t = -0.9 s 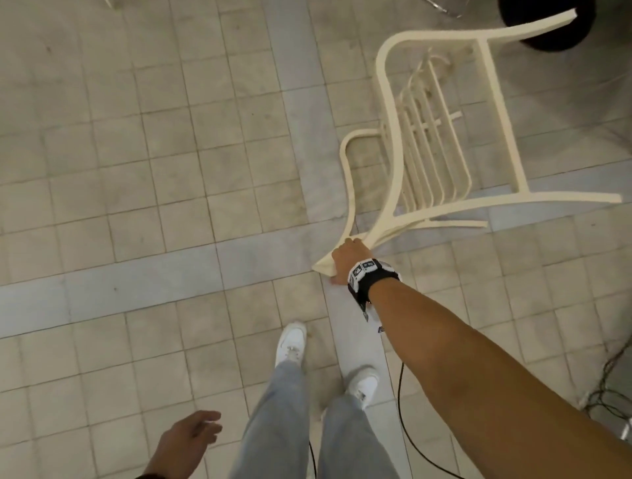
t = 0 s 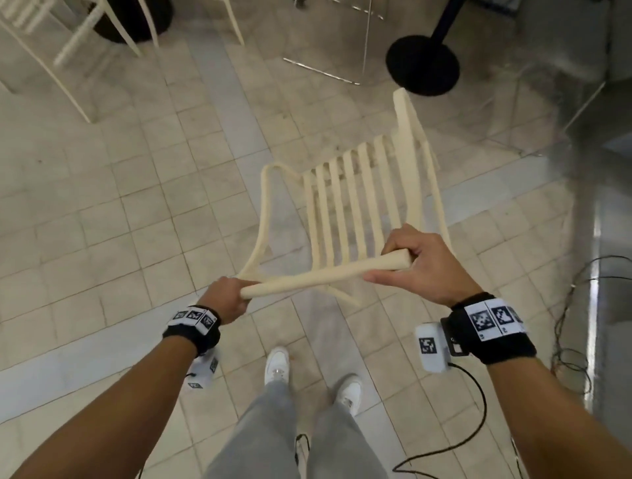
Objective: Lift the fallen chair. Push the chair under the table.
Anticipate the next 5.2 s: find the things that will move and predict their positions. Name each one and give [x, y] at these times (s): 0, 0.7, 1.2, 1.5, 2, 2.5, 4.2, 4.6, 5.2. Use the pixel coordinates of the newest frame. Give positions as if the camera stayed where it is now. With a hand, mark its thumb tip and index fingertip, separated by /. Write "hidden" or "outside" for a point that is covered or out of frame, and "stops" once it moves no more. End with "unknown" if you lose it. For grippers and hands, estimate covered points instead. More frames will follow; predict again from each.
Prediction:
cream slatted armchair: [351, 205] [431, 248] [444, 245] [451, 242] [454, 223] [464, 139] outside outside outside
left hand: [249, 299]/[263, 287] [381, 293]/[367, 286] [390, 286]/[369, 279] [396, 290]/[383, 276] [405, 269]/[391, 259] [425, 180]/[412, 177] unknown
right hand: [370, 279]/[385, 265] [531, 352]/[540, 341] [507, 333]/[515, 328] [433, 305]/[450, 301] [439, 282]/[457, 289] [457, 195]/[470, 208] [486, 25]/[491, 46] [491, 18]/[496, 35] [510, 1]/[517, 12]

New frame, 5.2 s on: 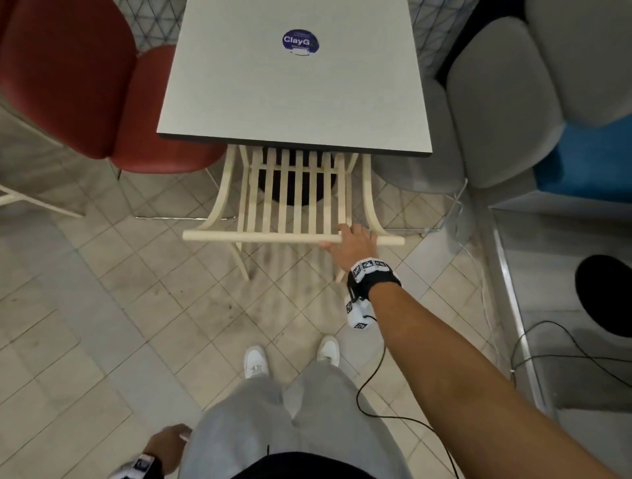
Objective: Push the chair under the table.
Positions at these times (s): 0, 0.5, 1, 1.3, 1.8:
left hand: [188, 431]/[191, 432] [226, 246]/[211, 227] [225, 251]/[210, 247] [227, 255]/[212, 249] [272, 252]/[261, 249]
right hand: [323, 241]/[339, 232] [367, 245]/[379, 243] [365, 255]/[377, 254] [367, 256]/[380, 255] [337, 254]/[344, 250]

